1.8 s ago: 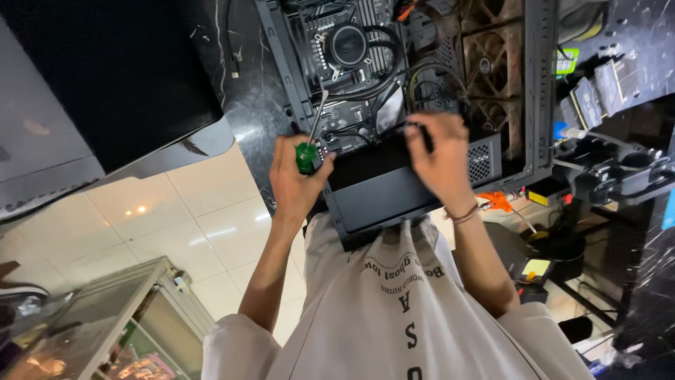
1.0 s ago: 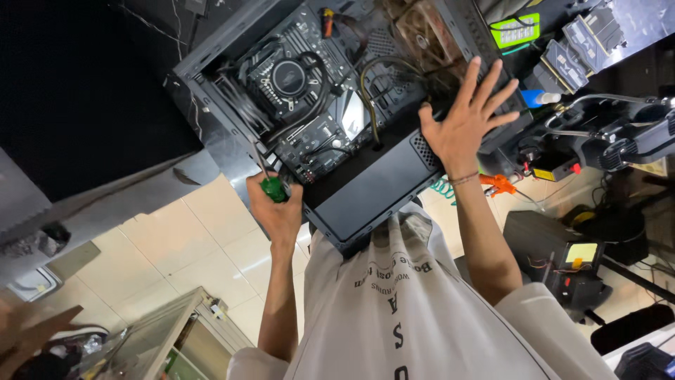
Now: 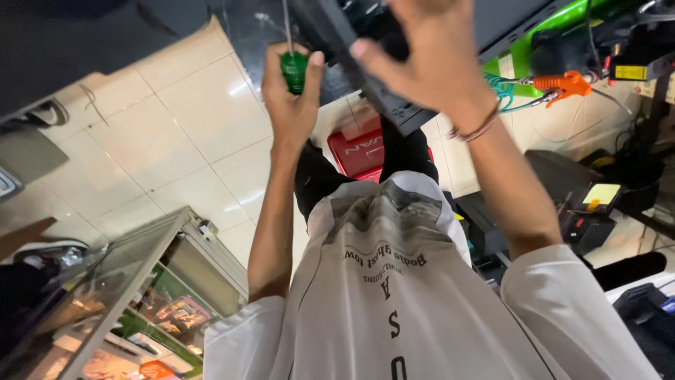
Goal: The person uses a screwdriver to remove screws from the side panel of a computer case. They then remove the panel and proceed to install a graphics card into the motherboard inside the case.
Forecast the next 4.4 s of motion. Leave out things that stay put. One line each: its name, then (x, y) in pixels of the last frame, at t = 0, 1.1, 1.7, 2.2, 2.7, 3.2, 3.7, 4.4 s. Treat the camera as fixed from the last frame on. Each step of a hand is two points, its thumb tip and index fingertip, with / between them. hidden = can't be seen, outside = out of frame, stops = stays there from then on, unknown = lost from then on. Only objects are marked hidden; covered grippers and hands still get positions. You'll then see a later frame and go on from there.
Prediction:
green-handled screwdriver: (291, 51) (315, 92) (321, 93) (317, 90) (313, 89) (276, 64) (268, 63) (250, 57)
open black computer case: hidden (400, 25) (410, 33) outside outside outside outside outside
left hand: (317, 58)/(304, 60) (330, 102)/(322, 88) (336, 104)/(330, 91) (331, 105)/(326, 88) (329, 102)/(323, 85) (289, 82)/(286, 65) (280, 85)/(268, 65) (264, 85)/(242, 60)

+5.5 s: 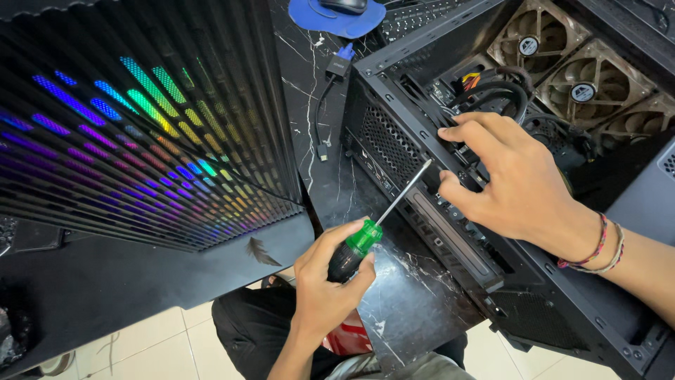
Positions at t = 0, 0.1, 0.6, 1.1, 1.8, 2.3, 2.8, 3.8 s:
green-handled screwdriver: (374, 226) (375, 226) (371, 225) (362, 217) (363, 211) (363, 209) (359, 216) (352, 220)
open black computer case: (527, 169) (529, 167) (534, 165) (557, 147) (555, 137) (547, 137) (537, 130) (533, 128)
left hand: (369, 253)/(362, 225) (370, 253)/(363, 225) (364, 251)/(360, 222) (351, 243)/(357, 210) (358, 235)/(354, 223) (361, 235)/(351, 219) (360, 239)/(348, 220) (327, 263)/(302, 230)

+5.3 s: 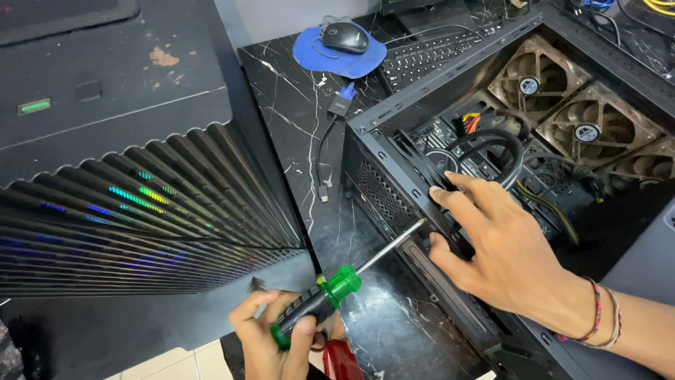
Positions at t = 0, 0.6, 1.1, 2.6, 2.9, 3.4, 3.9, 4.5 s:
left hand: (311, 322)/(274, 303) (330, 321)/(262, 311) (327, 322)/(263, 309) (338, 326)/(265, 327) (313, 333)/(272, 320) (307, 338)/(272, 325) (321, 336)/(276, 315) (336, 339)/(281, 330)
right hand: (436, 235)/(436, 194) (435, 234)/(436, 194) (434, 233)/(434, 194) (433, 234)/(435, 193) (431, 233)/(430, 195) (432, 230)/(424, 222) (432, 224)/(423, 214) (420, 229)/(418, 215)

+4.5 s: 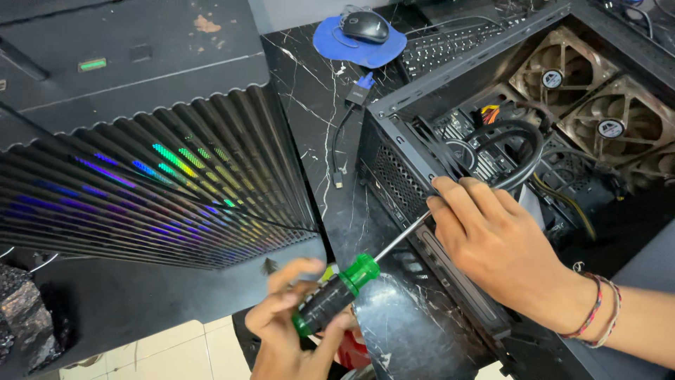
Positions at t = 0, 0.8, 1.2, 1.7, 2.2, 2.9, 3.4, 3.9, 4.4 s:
green-handled screwdriver: (364, 268) (359, 261) (361, 264) (351, 272) (346, 294) (302, 333) (312, 328) (349, 288) (345, 267)
open black computer case: (538, 190) (538, 189) (538, 188) (538, 187) (521, 204) stops
left hand: (348, 316)/(297, 301) (325, 303)/(287, 288) (319, 307)/(291, 297) (294, 312)/(284, 302) (283, 329)/(280, 314) (231, 359)/(234, 353) (252, 352)/(256, 346) (322, 325)/(306, 312) (325, 307)/(306, 291)
right hand: (436, 215)/(435, 201) (436, 211)/(436, 199) (441, 211)/(437, 205) (449, 207)/(441, 203) (439, 265)/(423, 252) (397, 303)/(385, 302) (377, 296)/(366, 285) (380, 244)/(369, 258) (378, 230)/(360, 234)

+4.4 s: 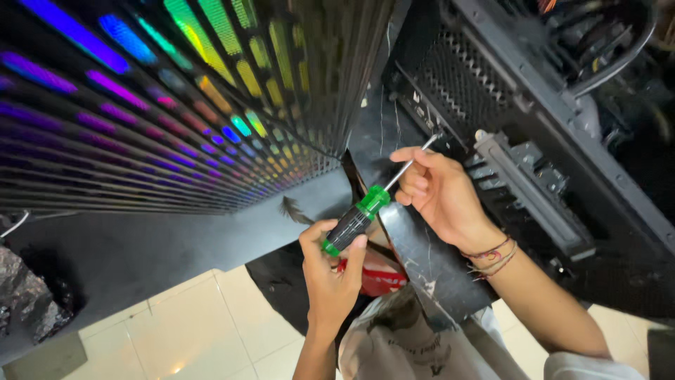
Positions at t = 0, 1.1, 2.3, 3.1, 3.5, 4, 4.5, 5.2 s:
green-handled screwdriver: (378, 197) (362, 148) (367, 146) (345, 169) (339, 146) (334, 141) (347, 146) (349, 148)
open black computer case: (575, 116) (575, 116) (575, 116) (562, 105) (558, 113) (558, 114) (560, 104) (560, 104)
left hand: (360, 241)/(335, 227) (348, 197)/(321, 181) (346, 187)/(336, 182) (328, 225)/(308, 212) (314, 196)/(297, 183) (303, 184)/(285, 171) (317, 189)/(302, 174) (327, 191)/(310, 177)
right hand: (415, 152)/(393, 158) (399, 99)/(380, 125) (393, 98)/(385, 116) (377, 114)/(373, 70) (372, 107)/(373, 85) (373, 118)/(369, 93) (393, 104)/(372, 114) (394, 107)/(374, 117)

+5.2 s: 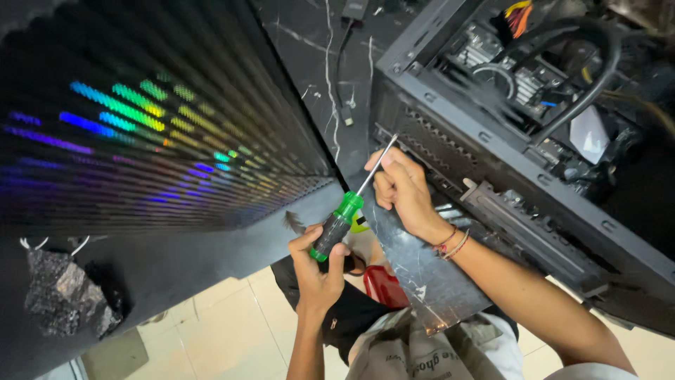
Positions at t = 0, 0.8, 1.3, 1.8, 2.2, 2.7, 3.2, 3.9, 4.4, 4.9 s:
left hand: (339, 248)/(321, 237) (344, 250)/(324, 233) (341, 244)/(322, 230) (335, 244)/(320, 228) (317, 231)/(314, 223) (312, 225)/(312, 226) (332, 239)/(302, 224) (342, 249)/(301, 234) (307, 227)/(316, 223) (333, 245)/(310, 230)

